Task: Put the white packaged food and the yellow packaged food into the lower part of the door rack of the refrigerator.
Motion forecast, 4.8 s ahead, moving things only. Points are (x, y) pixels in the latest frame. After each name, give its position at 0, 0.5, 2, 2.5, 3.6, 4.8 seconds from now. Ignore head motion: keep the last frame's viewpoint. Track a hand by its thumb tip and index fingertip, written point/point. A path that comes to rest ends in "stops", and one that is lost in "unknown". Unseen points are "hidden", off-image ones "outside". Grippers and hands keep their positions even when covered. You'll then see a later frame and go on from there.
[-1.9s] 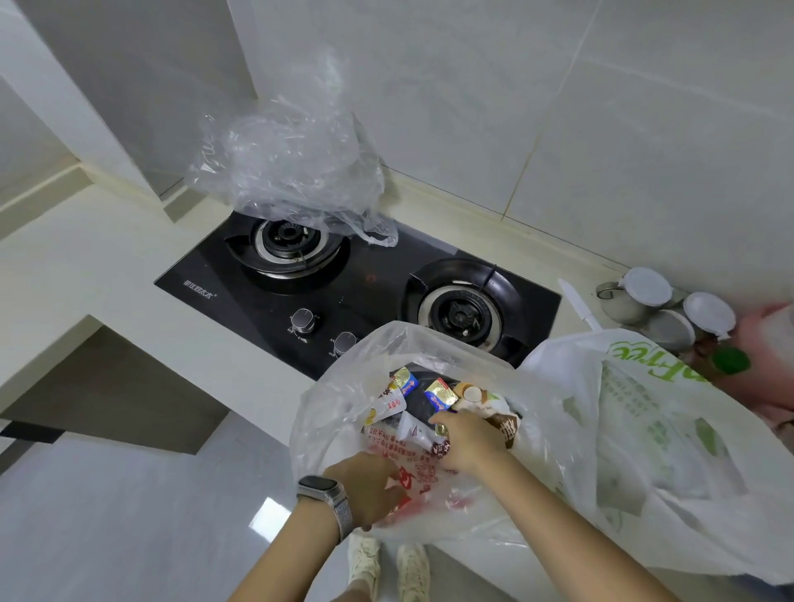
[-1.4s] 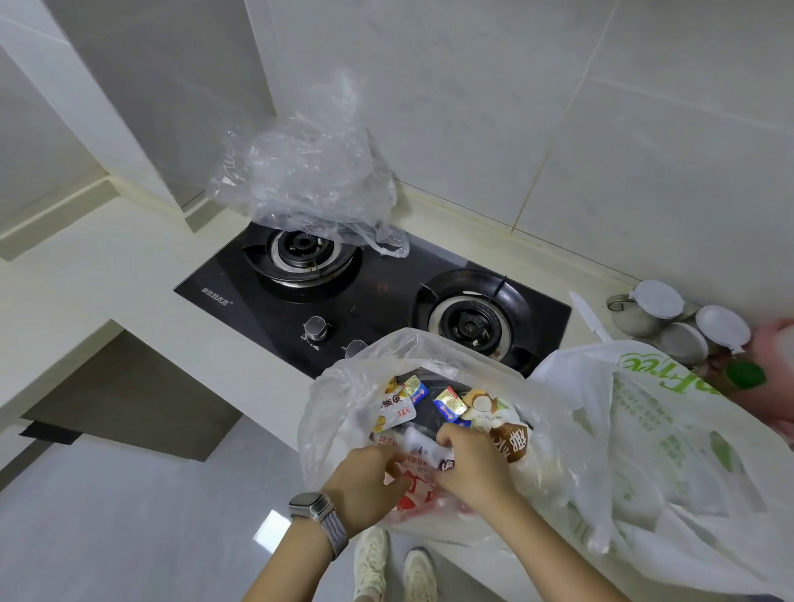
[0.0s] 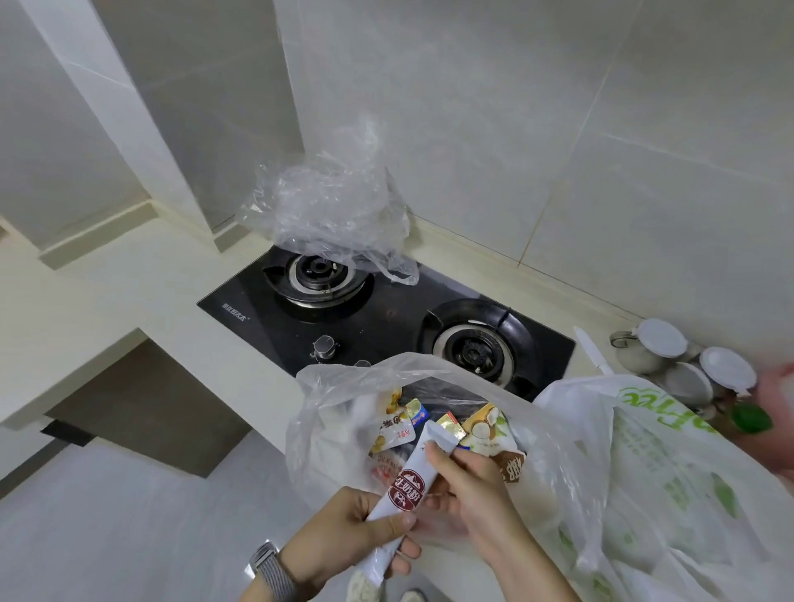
white stick packet with dark red logo: (408, 493) (352, 510) (369, 450) (365, 490) hidden hidden
yellow and white snack pouch: (392, 425) (392, 425) (481, 480) (414, 483) hidden hidden
left hand: (416, 519)/(417, 534) (368, 531)/(368, 534) (378, 469)/(387, 476) (375, 499)/(385, 487) unknown
right hand: (423, 446)/(416, 462) (457, 449)/(458, 433) (473, 444)/(471, 446) (398, 500)/(399, 466) unknown

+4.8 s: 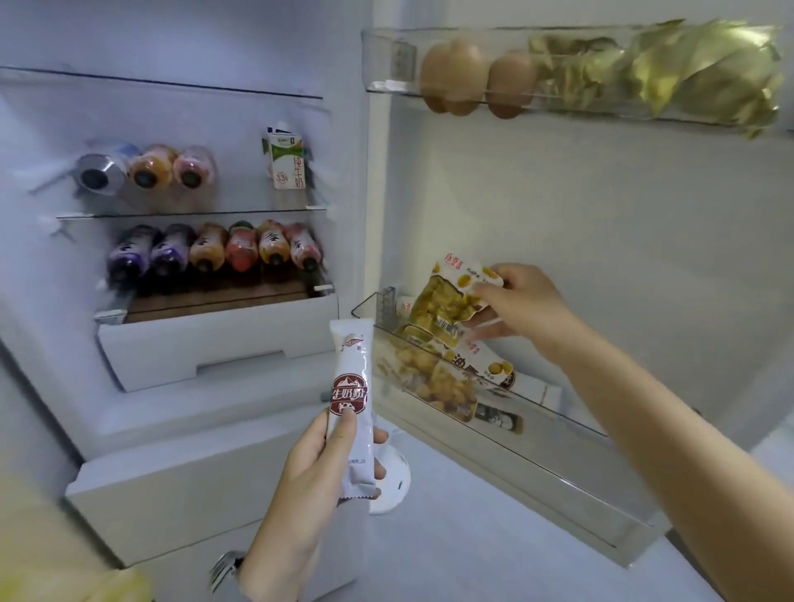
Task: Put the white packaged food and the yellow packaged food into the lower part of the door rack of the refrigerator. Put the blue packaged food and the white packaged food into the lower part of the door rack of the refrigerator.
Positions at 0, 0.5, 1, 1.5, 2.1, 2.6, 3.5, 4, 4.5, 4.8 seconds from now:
white stick packet with dark red logo: (351, 400) (306, 360) (342, 339) (505, 335) (568, 383) (555, 424) (561, 440) hidden hidden hidden
yellow and white snack pouch: (447, 302) (390, 332) (395, 334) (395, 334) (395, 334) (395, 334) (395, 334) hidden hidden hidden
left hand: (353, 409)/(376, 418) (308, 366)/(331, 374) (345, 345)/(365, 351) (508, 346)/(535, 334) (463, 470)/(462, 478) (452, 464)/(453, 453) (594, 581)/(600, 559) outside unknown
right hand: (475, 286)/(469, 283) (407, 335)/(408, 336) (418, 289)/(420, 296) (495, 330)/(485, 337) (568, 384)/(595, 385) (580, 416)/(560, 405) outside unknown

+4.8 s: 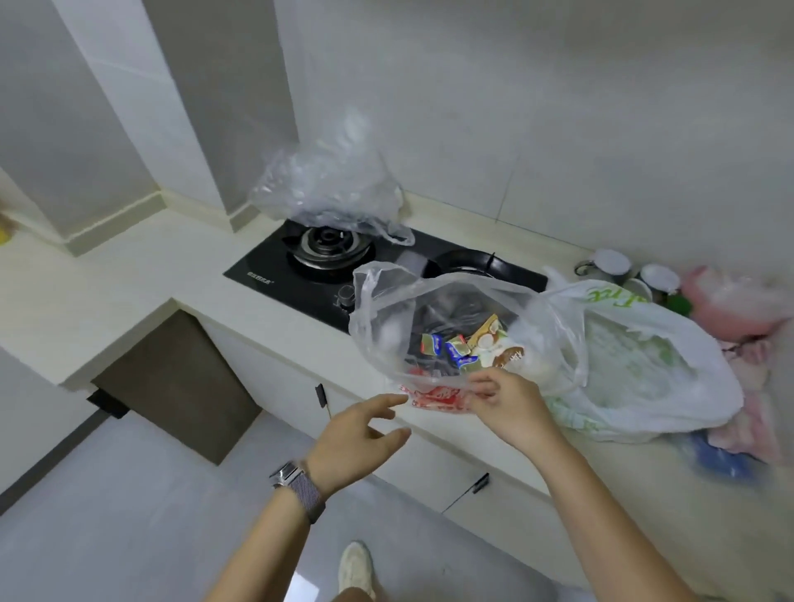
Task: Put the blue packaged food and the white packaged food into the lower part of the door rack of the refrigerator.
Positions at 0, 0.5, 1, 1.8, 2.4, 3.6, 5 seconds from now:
small blue and gold butter pack: (455, 349) (455, 349) (456, 345) (433, 330) (405, 324) (414, 335) (400, 336)
small blue and gold butter pack: (468, 362) (468, 362) (468, 362) (468, 362) (452, 350) (449, 336) (394, 364)
left hand: (412, 424)/(412, 389) (420, 357)/(429, 348) (429, 344)/(432, 330) (436, 328)/(428, 324) (409, 321)/(418, 328) (424, 346)/(417, 334) (399, 338)/(406, 346)
right hand: (471, 398)/(463, 381) (498, 340)/(492, 331) (472, 363)/(467, 345) (442, 340)/(440, 336) (457, 342)/(453, 327) (449, 312)/(446, 316) (427, 354)/(429, 341)

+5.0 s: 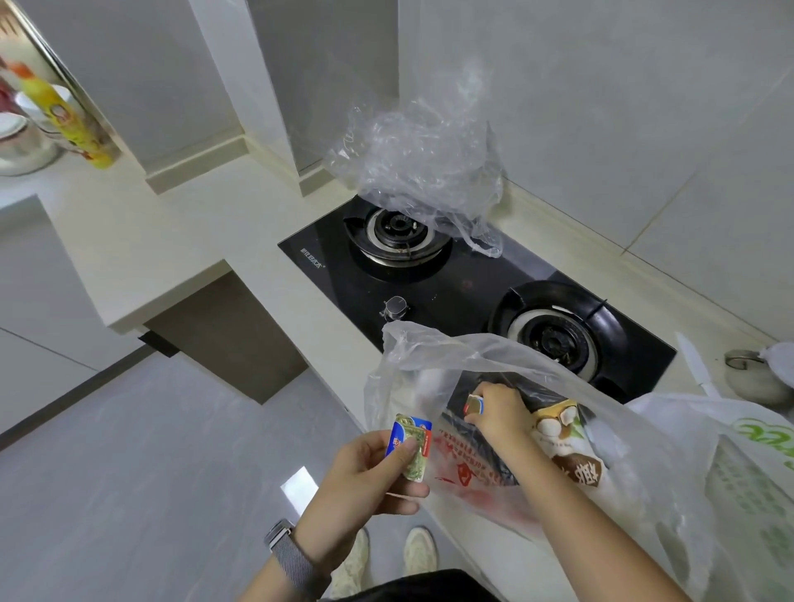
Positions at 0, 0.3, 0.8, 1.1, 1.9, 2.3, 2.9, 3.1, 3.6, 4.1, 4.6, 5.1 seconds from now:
small blue and gold butter pack: (408, 448) (410, 450) (457, 456) (469, 453) (435, 423) hidden hidden hidden hidden hidden hidden hidden
small blue and gold butter pack: (475, 405) (479, 409) (489, 464) (494, 462) (435, 444) (410, 423) (425, 425) (431, 415) (428, 416) (459, 443) (375, 478) outside
white stick packet with dark red logo: hidden hidden hidden hidden hidden hidden hidden (461, 403) (496, 415) (507, 464) (473, 491) outside
left hand: (414, 439)/(423, 447) (417, 447)/(425, 445) (466, 471)/(485, 475) (482, 466)/(501, 473) (448, 457)/(453, 452) (422, 428)/(425, 424) (436, 433)/(441, 426) (443, 424)/(446, 417) (445, 428)/(447, 426) (479, 455)/(484, 449) (392, 494)/(399, 476) outside
right hand: (469, 414)/(477, 396) (474, 416)/(471, 407) (490, 451)/(480, 442) (497, 455)/(493, 440) (477, 388)/(466, 381) unknown

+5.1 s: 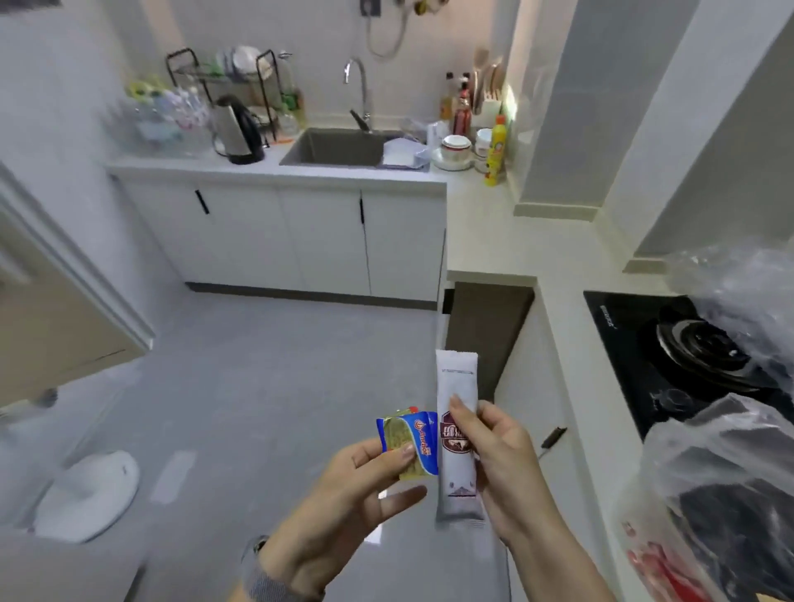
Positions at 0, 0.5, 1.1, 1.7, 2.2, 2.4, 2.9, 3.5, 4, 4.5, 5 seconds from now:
small blue and gold butter pack: (408, 443) outside outside hidden hidden hidden outside outside outside outside outside
white stick packet with dark red logo: (458, 433) outside outside hidden hidden hidden outside outside outside outside outside
left hand: (426, 460)/(442, 451) outside outside unknown
right hand: (448, 399)/(437, 410) outside outside outside outside outside outside outside outside outside outside

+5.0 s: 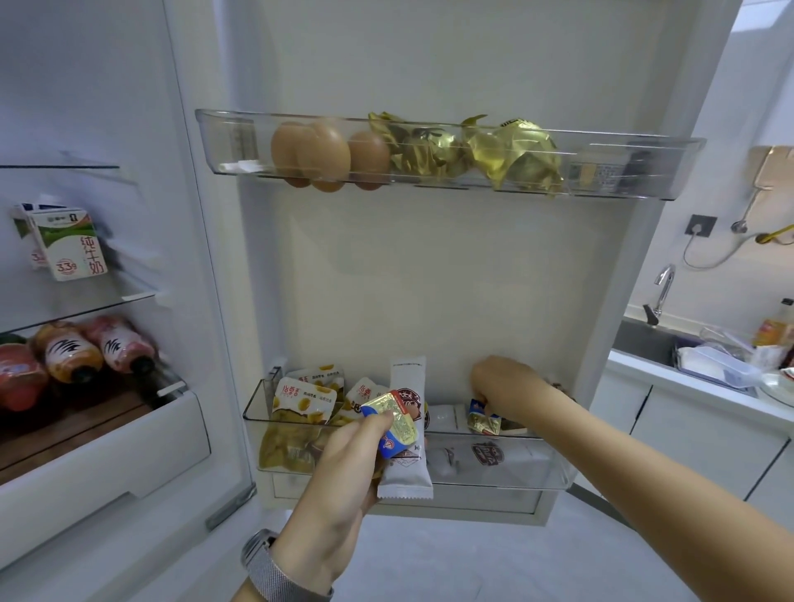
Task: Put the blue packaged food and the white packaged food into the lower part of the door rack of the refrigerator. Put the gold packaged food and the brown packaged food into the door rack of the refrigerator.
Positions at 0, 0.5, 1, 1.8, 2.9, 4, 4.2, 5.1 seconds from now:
small blue and gold butter pack: (390, 423) (414, 401) (514, 419) (509, 423) (509, 423) hidden hidden hidden
white stick packet with dark red logo: (407, 422) (416, 377) (409, 411) (438, 379) (485, 469) hidden hidden hidden
left hand: (393, 413)/(415, 420) (425, 392)/(450, 393) (415, 440)/(428, 408) (434, 403)/(423, 344) (462, 401)/(473, 398) outside outside unknown
right hand: (496, 400)/(498, 398) (424, 418)/(424, 399) (510, 407)/(518, 411) (475, 320)/(457, 308) (568, 378)/(567, 391) unknown

